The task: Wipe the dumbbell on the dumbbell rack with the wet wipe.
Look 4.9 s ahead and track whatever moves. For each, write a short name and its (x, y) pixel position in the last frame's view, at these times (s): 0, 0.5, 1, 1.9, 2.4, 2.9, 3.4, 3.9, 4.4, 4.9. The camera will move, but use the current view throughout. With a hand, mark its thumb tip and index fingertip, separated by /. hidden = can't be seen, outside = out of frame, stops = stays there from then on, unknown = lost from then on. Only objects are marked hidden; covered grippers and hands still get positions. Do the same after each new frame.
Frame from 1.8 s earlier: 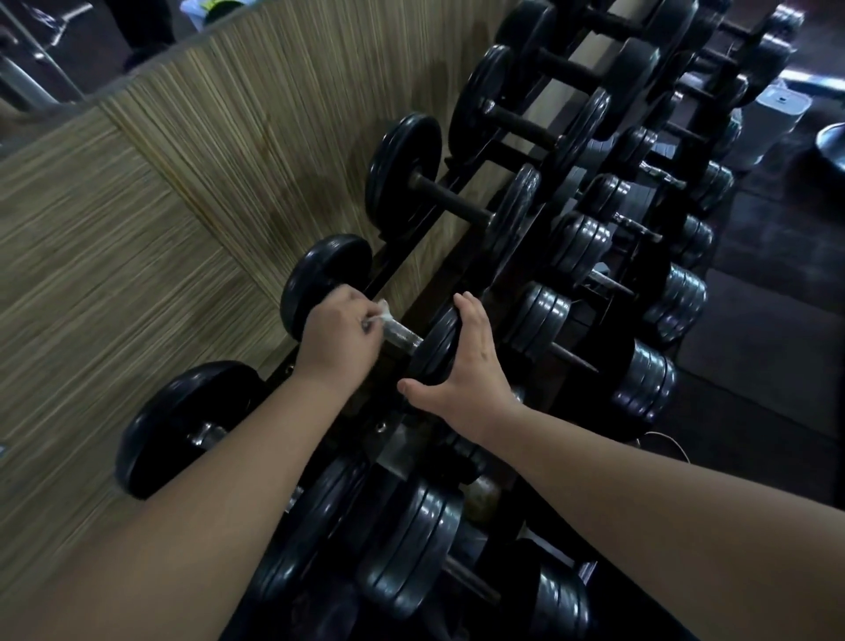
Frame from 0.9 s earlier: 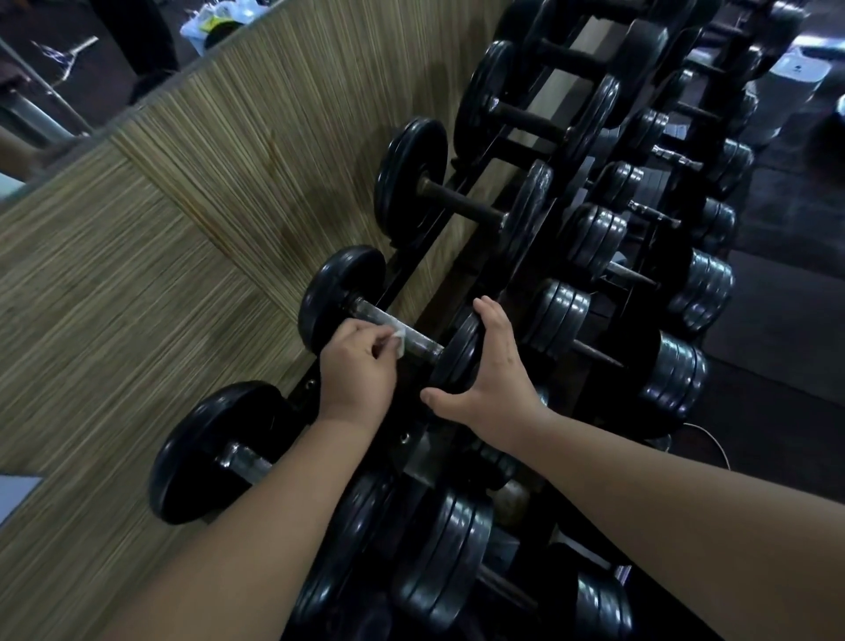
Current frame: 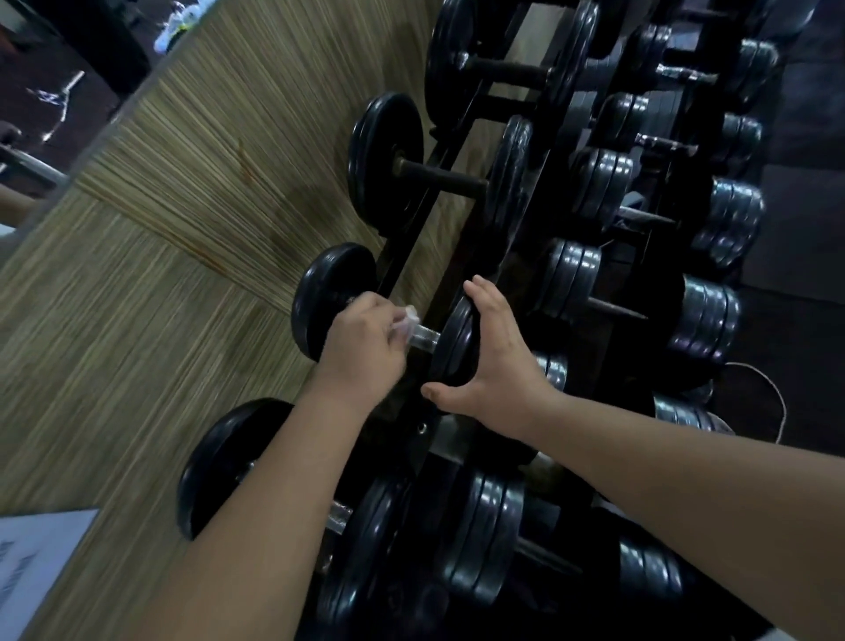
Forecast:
white wet wipe: (408, 322) (384, 320) (406, 356) (571, 344) (787, 302) (787, 142) (821, 101) (801, 84) (664, 79) (519, 90)
left hand: (405, 320)/(404, 311) (378, 319)/(378, 310) (401, 353)/(397, 346) (565, 335)/(560, 327) (801, 278)/(787, 282) (788, 132)/(780, 122) (803, 99)/(826, 76) (798, 71)/(787, 69) (665, 56)/(647, 80) (513, 77)/(507, 94)
right hand: (423, 391)/(466, 282) (426, 389)/(467, 281) (449, 381)/(464, 279) (673, 251)/(626, 231) outside outside outside outside outside (595, 43)/(562, 53)

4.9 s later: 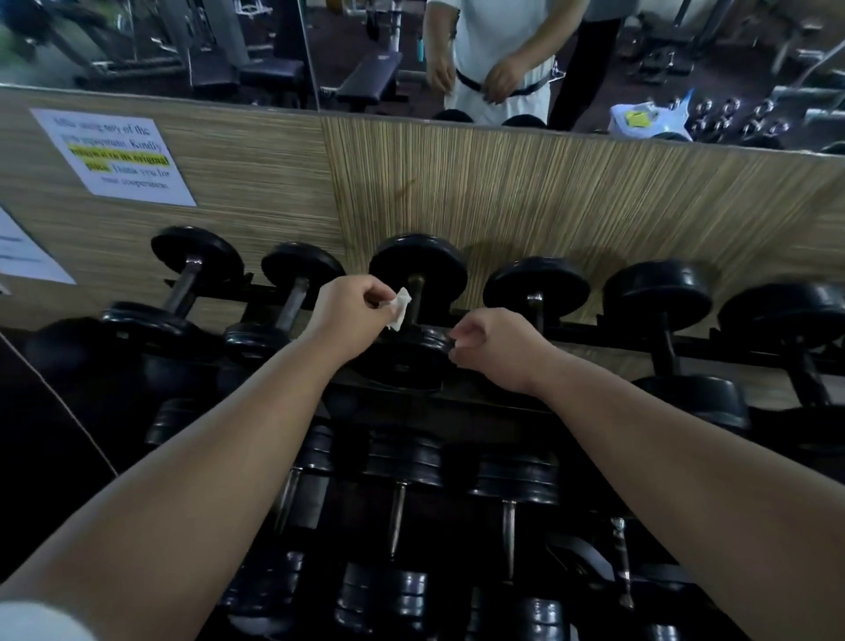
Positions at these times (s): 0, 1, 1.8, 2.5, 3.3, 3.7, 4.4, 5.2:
white wet wipe: (399, 308) (450, 298) (412, 288) (413, 304) (415, 322) (412, 293) (411, 287) (406, 308)
left hand: (401, 299)/(393, 301) (428, 318)/(420, 305) (397, 317)/(382, 321) stops
right hand: (452, 350)/(453, 334) (448, 289)/(462, 280) (410, 287)/(409, 284) (401, 310)/(400, 313) (410, 325)/(415, 321) (413, 286)/(410, 290) (410, 279)/(408, 282) (401, 307)/(396, 309)

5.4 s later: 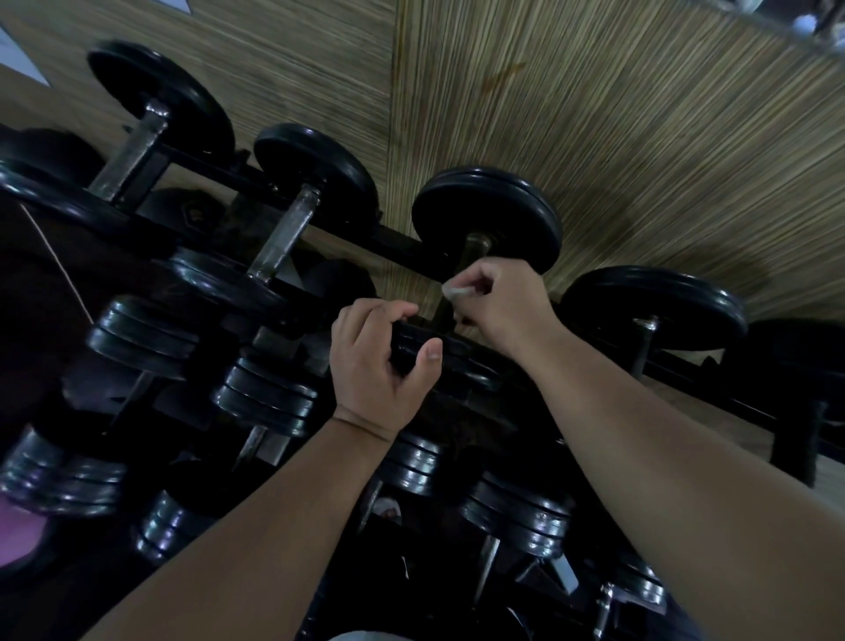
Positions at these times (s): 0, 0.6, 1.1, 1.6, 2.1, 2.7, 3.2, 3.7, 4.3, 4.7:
white wet wipe: (457, 292) (557, 331) (817, 491) (813, 504) (679, 372) (636, 397) (625, 391) (638, 395) (628, 357) (644, 341)
left hand: (431, 326)/(408, 311) (447, 333)/(419, 296) (700, 459)/(654, 377) (670, 471)/(649, 442) (657, 499)/(635, 443) (659, 485)/(607, 427) (656, 487)/(606, 427) (655, 489)/(599, 426) (659, 491)/(604, 426) (652, 487)/(597, 426)
right hand: (449, 289)/(450, 291) (552, 326)/(558, 325) (810, 490)/(818, 481) (819, 486)/(812, 479) (689, 356)/(691, 362) (632, 399)/(642, 396) (625, 396)/(622, 385) (648, 395)/(636, 386) (636, 356)/(632, 354) (658, 341)/(640, 339)

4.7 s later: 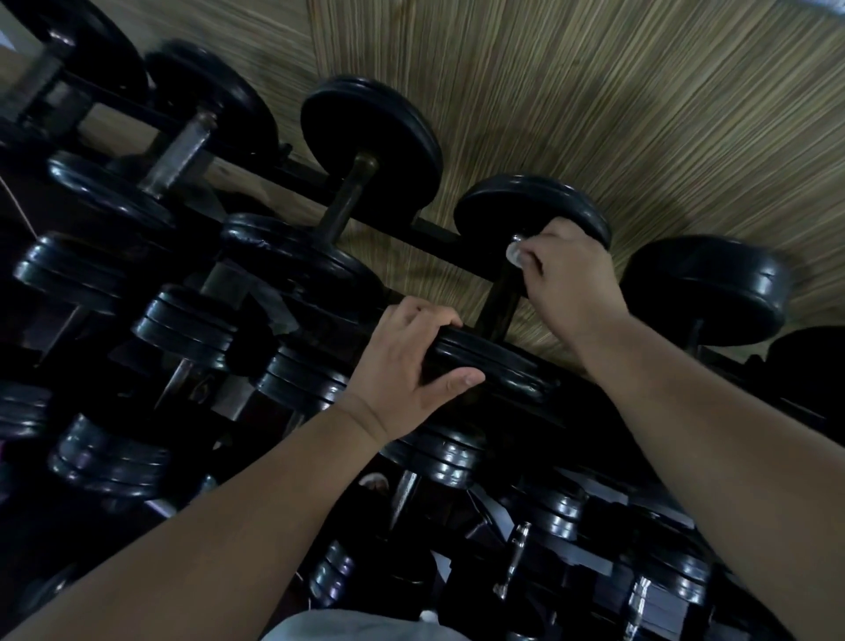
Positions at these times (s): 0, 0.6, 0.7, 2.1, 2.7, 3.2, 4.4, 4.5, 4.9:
white wet wipe: (516, 252) (495, 289) (486, 321) (614, 386) outside outside (730, 373) (723, 358) (699, 361)
left hand: (480, 367)/(457, 327) (479, 367)/(460, 322) (480, 368)/(461, 322) (512, 399)/(500, 340) outside (744, 534)/(729, 460) (724, 444)/(686, 428) (720, 441)/(687, 426) (702, 438)/(679, 423)
right hand: (526, 249)/(516, 252) (498, 293)/(490, 288) (487, 326)/(483, 319) (624, 387)/(629, 382) outside outside (741, 358)/(741, 363) (737, 341)/(733, 350) (701, 356)/(696, 355)

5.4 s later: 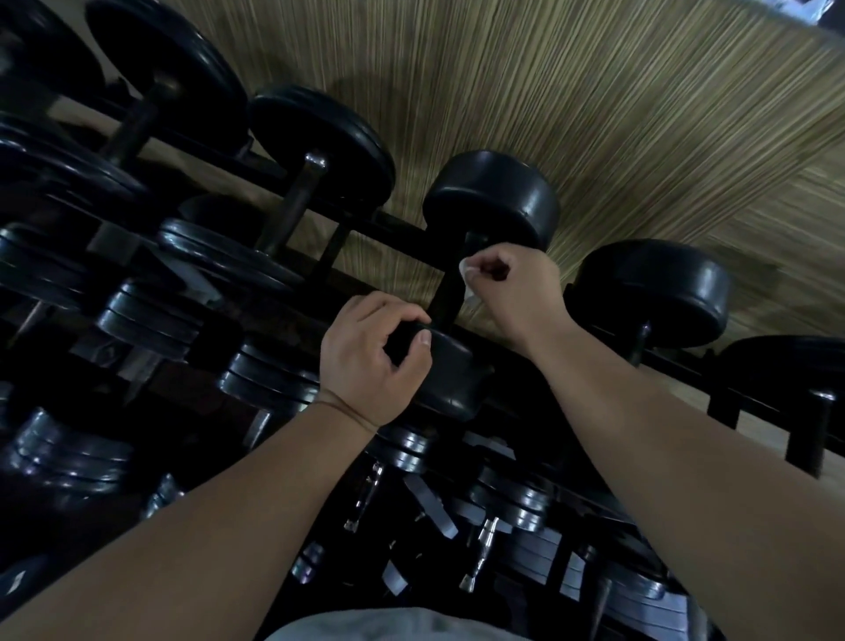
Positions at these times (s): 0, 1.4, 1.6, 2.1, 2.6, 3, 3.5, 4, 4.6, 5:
white wet wipe: (469, 275) (442, 295) (448, 297) (462, 299) (470, 287) (484, 266) (474, 259) (457, 279) (464, 280) (476, 321)
right hand: (467, 265)/(466, 266) (450, 296)/(439, 287) (453, 310)/(433, 308) (469, 286)/(482, 275) (479, 282)/(481, 271) (490, 255)/(494, 244) (472, 241)/(467, 248) (462, 274)/(444, 271) (474, 280)/(464, 276) (489, 327)/(478, 322)

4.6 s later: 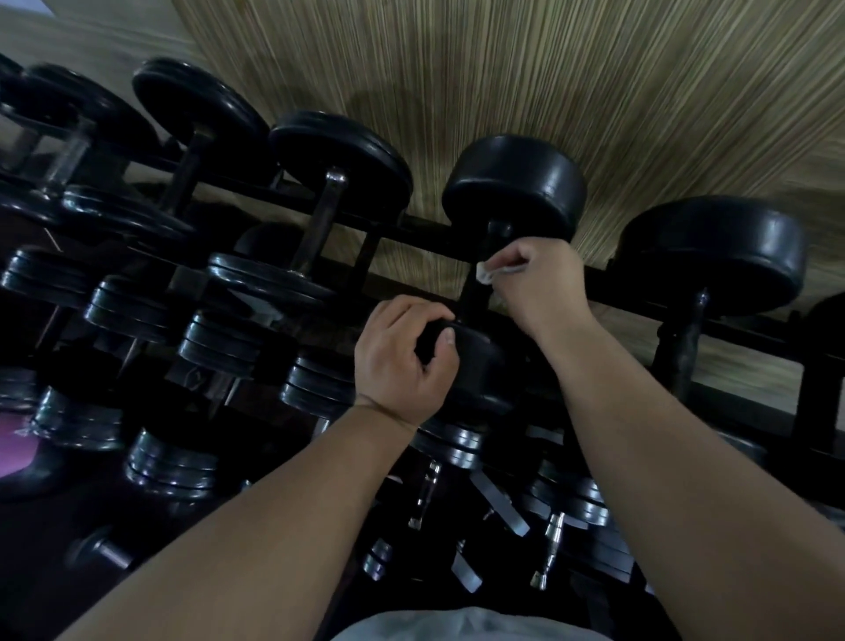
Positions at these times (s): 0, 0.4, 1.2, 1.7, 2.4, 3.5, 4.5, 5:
white wet wipe: (488, 272) (504, 312) (671, 386) (721, 379) (695, 313) (687, 385) (678, 351) (677, 334)
left hand: (443, 324)/(446, 317) (444, 327)/(449, 320) (605, 375)/(614, 331) (720, 389)/(738, 370) (677, 308)/(682, 303) (686, 369)/(707, 384) (672, 340)/(698, 344) (680, 325)/(699, 328)
right hand: (499, 270)/(488, 268) (520, 317)/(505, 312) (671, 375)/(696, 363) (737, 405)/(707, 370) (654, 436)/(786, 450) (647, 433)/(775, 451) (647, 433)/(775, 450) (653, 433)/(782, 449)

